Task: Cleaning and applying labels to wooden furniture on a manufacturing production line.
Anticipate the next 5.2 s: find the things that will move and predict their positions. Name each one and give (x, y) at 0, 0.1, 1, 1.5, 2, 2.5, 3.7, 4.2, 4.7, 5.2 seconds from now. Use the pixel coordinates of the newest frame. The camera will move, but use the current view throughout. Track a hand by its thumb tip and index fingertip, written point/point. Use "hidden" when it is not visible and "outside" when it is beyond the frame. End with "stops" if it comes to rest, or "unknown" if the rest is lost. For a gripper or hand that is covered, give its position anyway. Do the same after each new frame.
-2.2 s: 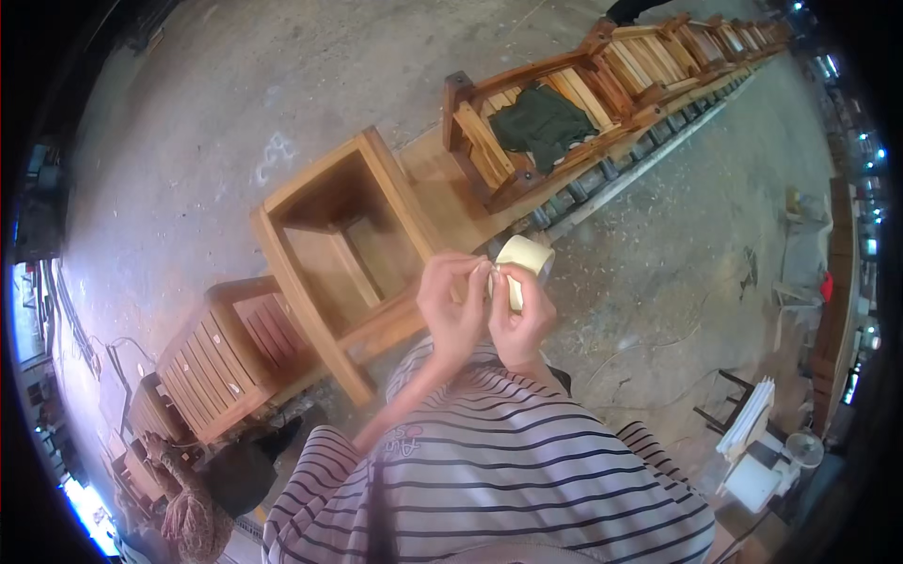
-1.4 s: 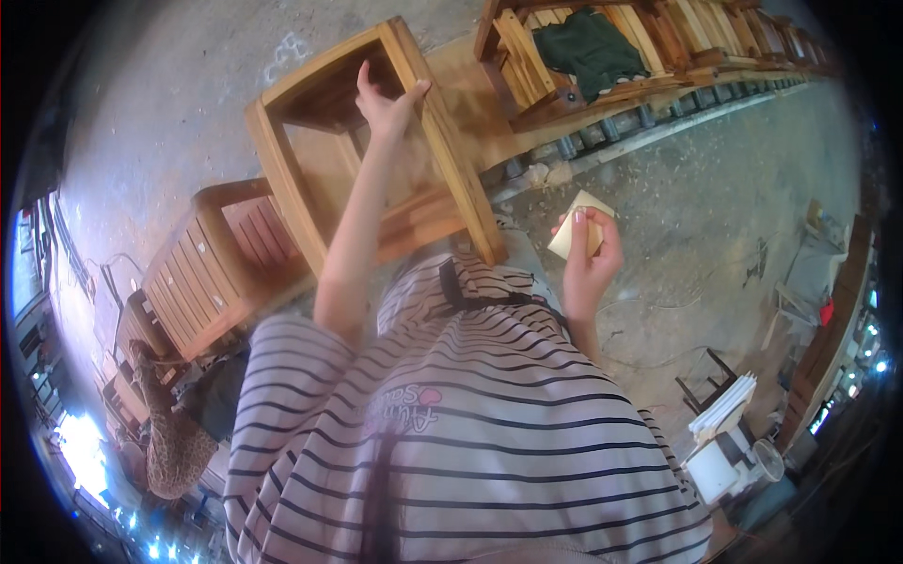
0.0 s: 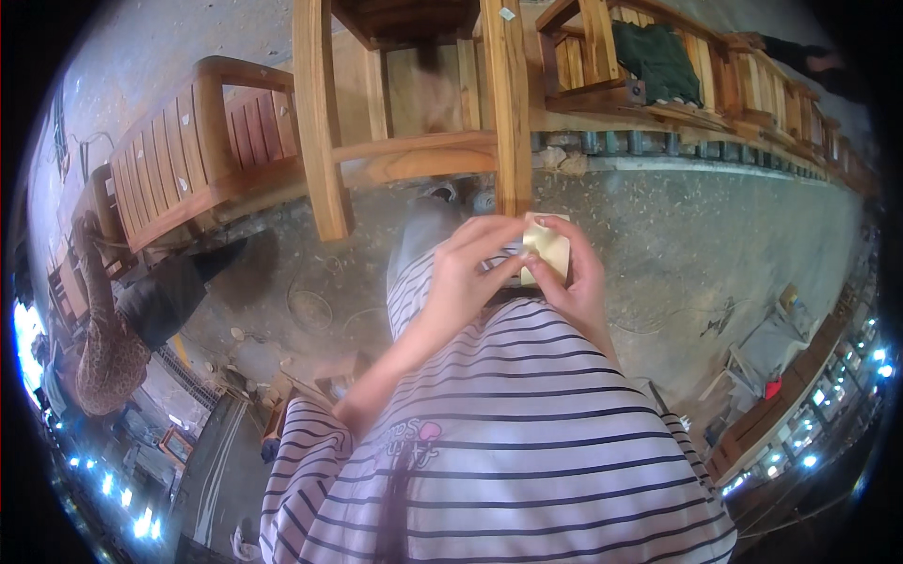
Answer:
roll of masking tape: (546, 248) (558, 262) (632, 317) (636, 328) (688, 345) (736, 353) (753, 421) (806, 380) (820, 342) (761, 395)
small piece of masking tape: hidden hidden (437, 174) (483, 166) hidden hidden (495, 181) stops
left hand: (525, 256)/(528, 234) (532, 265)/(532, 242) (508, 227)/(499, 224) (532, 224)/(505, 209) (576, 225)/(548, 213) (622, 240)/(604, 225) (734, 433)/(741, 434) (793, 395)/(799, 396) (815, 355)/(818, 356) (758, 402)/(757, 405)
right hand: (529, 259)/(539, 222) (542, 272)/(551, 236) (619, 316)/(620, 316) (625, 330)/(625, 330) (679, 349)/(680, 343) (723, 368)/(730, 351) (737, 433)/(766, 409) (796, 390)/(813, 371) (814, 346)/(815, 344) (758, 398)/(758, 394)

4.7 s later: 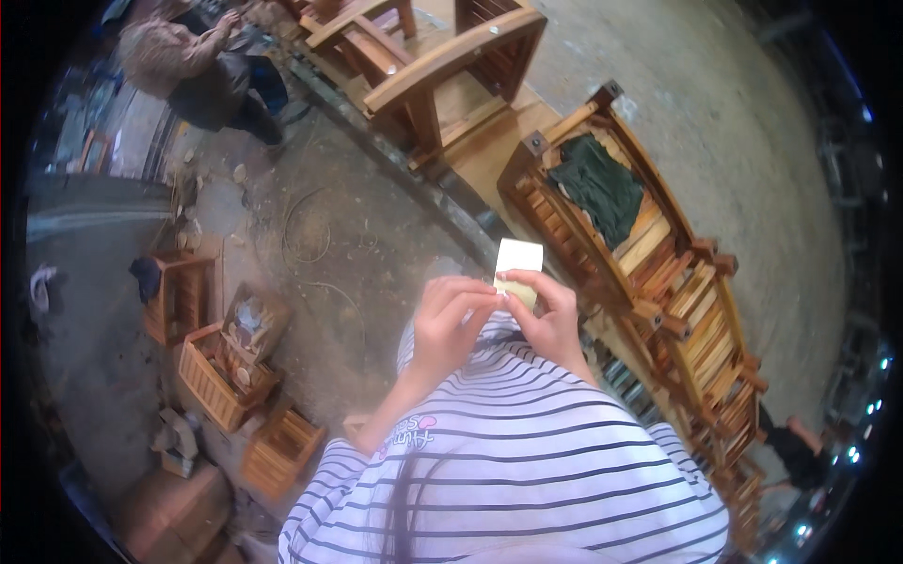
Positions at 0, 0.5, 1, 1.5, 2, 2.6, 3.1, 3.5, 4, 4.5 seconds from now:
roll of masking tape: (518, 271) (314, 214) (203, 123) outside outside outside outside outside outside outside
slatted wooden side table: (430, 63) (430, 63) (430, 63) (430, 63) (430, 63) (430, 63) outside outside (409, 15) (404, 16)
left hand: (492, 307)/(494, 297) (301, 225)/(293, 224) (194, 131)/(192, 133) outside outside outside outside outside outside outside
right hand: (505, 297)/(504, 275) (309, 235)/(315, 229) (196, 136)/(199, 133) outside outside outside outside outside outside outside

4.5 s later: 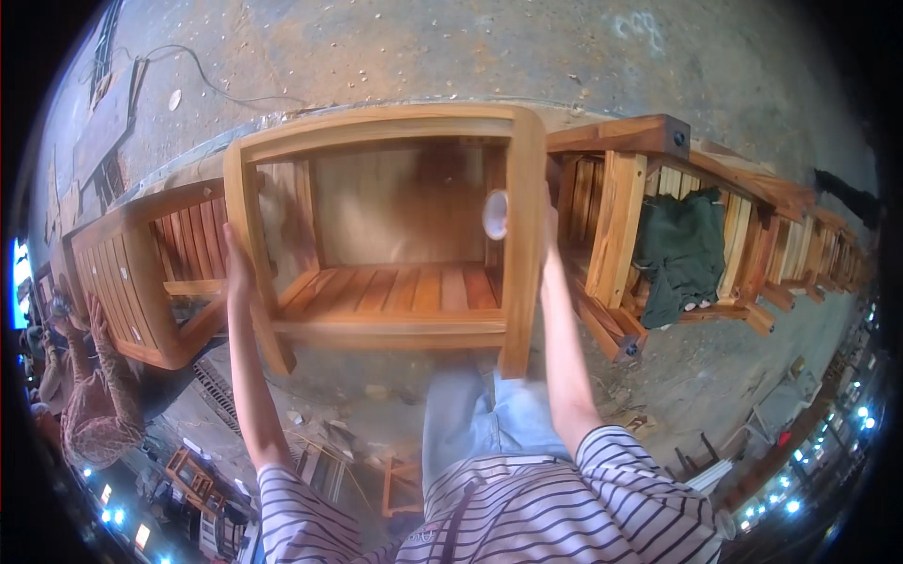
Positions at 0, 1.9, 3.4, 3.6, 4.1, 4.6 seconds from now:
roll of masking tape: (497, 214) (572, 513) (489, 406) (545, 304) (514, 234) (502, 154)
slatted wooden side table: (388, 233) (400, 227) (400, 227) (400, 227) (395, 237) (344, 193)
left hand: (223, 226)/(246, 230) (561, 525)/(557, 526) (304, 350)/(292, 363) (299, 344)/(289, 352) (224, 225)/(241, 228) (135, 219)/(171, 216)
right hand: (521, 195)/(517, 201) (568, 513)/(559, 502) (485, 395)/(490, 394) (543, 292)/(546, 291) (539, 202)/(533, 204) (549, 153)/(528, 151)

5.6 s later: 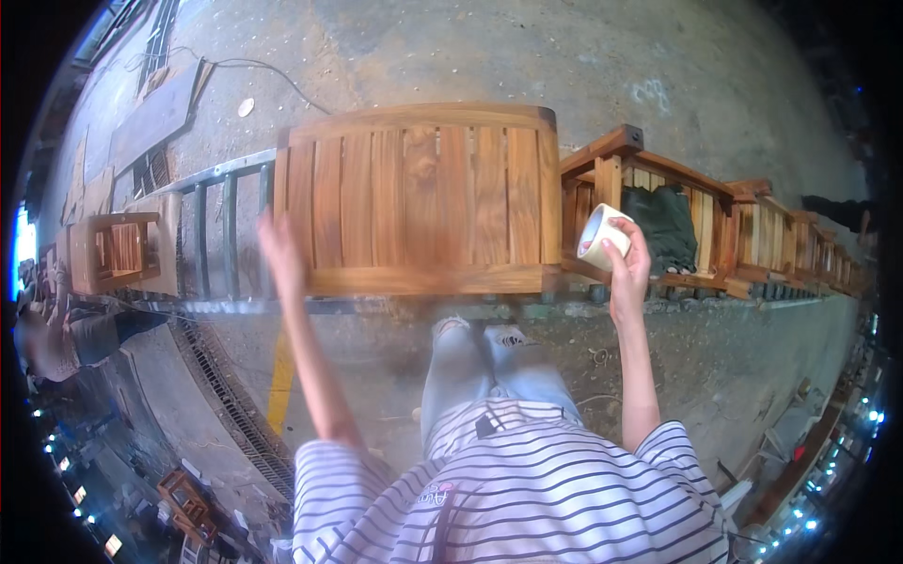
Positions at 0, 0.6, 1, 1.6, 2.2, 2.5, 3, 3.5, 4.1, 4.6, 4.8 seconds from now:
roll of masking tape: (604, 235) (691, 325) (686, 322) (554, 293) (546, 239) (567, 264) (625, 258) (658, 261) (527, 299) (479, 286) (471, 276)
small piece of masking tape: hidden hidden hidden hidden (528, 228) (479, 92) (496, 107) (488, 137) stops
left hand: (294, 214)/(275, 208) (666, 341)/(682, 310) (647, 342)/(662, 333) (528, 291)/(526, 279) (524, 216)/(519, 213) (456, 92)/(452, 93) (489, 115)/(480, 60) (493, 74)/(497, 53) (496, 304)/(498, 290) (450, 286)/(447, 277) (439, 272)/(435, 266)
right hand: (611, 237)/(616, 218) (666, 352)/(716, 283) (659, 355)/(718, 280) (539, 310)/(537, 288) (525, 238)/(528, 244) (545, 254)/(541, 255) (608, 264)/(605, 268) (610, 275)/(649, 231) (506, 320)/(526, 252) (465, 296)/(474, 295) (456, 287)/(466, 288)

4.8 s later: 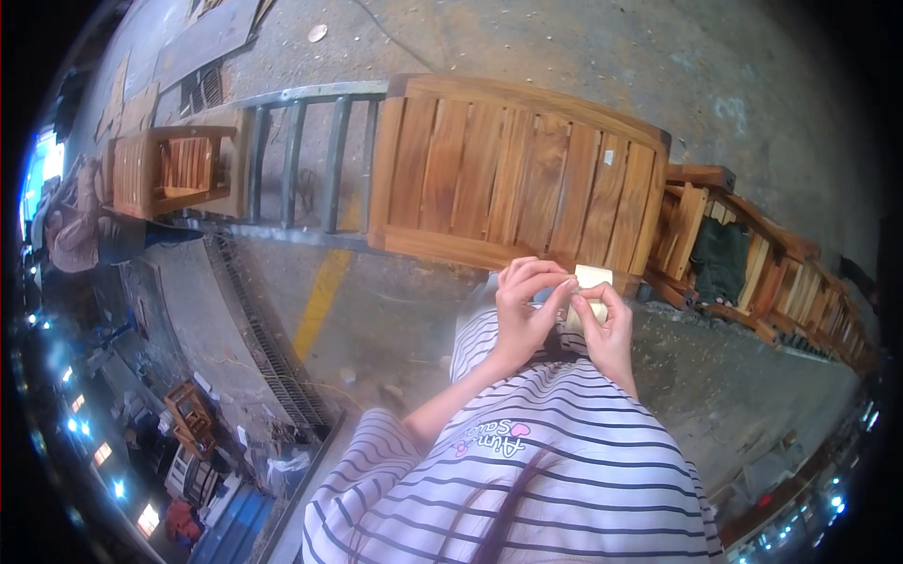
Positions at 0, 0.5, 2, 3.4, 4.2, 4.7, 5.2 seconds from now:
roll of masking tape: (591, 293) (585, 310) (631, 314) (591, 313) (601, 335) (595, 344) (622, 358)
small piece of masking tape: (574, 281) (372, 152) (384, 143) stops
left hand: (568, 286)/(566, 279) (371, 154)/(366, 151) (606, 320)/(617, 305) (491, 244)/(492, 249) (414, 118)/(385, 87) (561, 310)/(571, 271) (603, 362)/(613, 355)
right hand: (574, 298)/(580, 300) (572, 311)/(575, 315) (610, 332)/(657, 281) (581, 315)/(584, 311) (587, 342)/(592, 332) (578, 360)/(619, 314) (608, 367)/(636, 330)

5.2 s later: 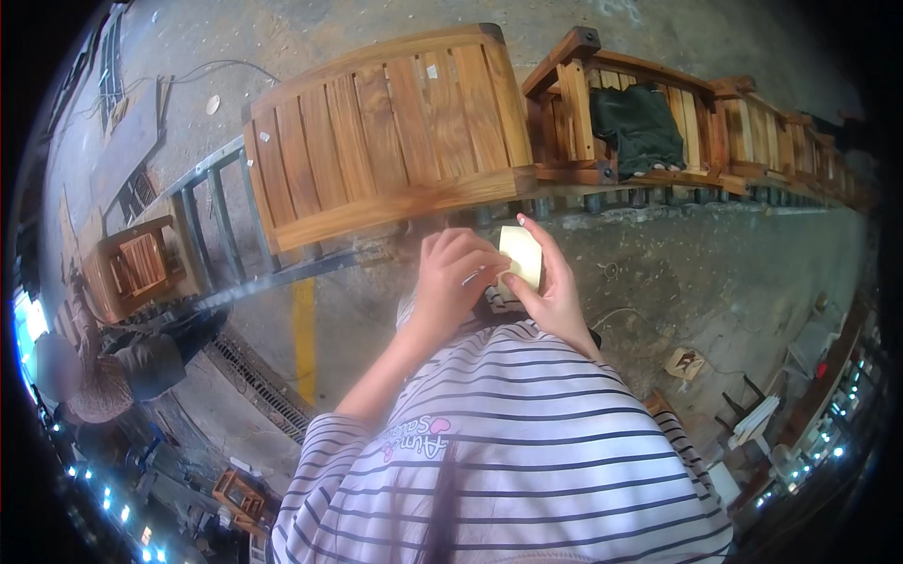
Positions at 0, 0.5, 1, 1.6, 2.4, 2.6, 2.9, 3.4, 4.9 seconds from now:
roll of masking tape: (519, 259) (644, 261) (686, 273) (670, 338) (763, 365) (756, 369) (679, 461) (512, 553) (385, 501)
left hand: (498, 272)/(503, 259) (632, 260)/(632, 253) (673, 274)/(674, 269) (641, 362)/(652, 358) (730, 391)/(750, 368) (730, 393)/(737, 392) (663, 480)/(644, 506) (539, 546)/outside (385, 508)/(357, 530)
right hand: (510, 276)/(522, 221) (636, 281)/(631, 243) (680, 292)/(679, 259) (651, 359)/(662, 323) (737, 387)/(791, 370) (765, 390)/(801, 313) (681, 464)/(724, 439) (542, 544)/(519, 551) (434, 478)/(391, 526)

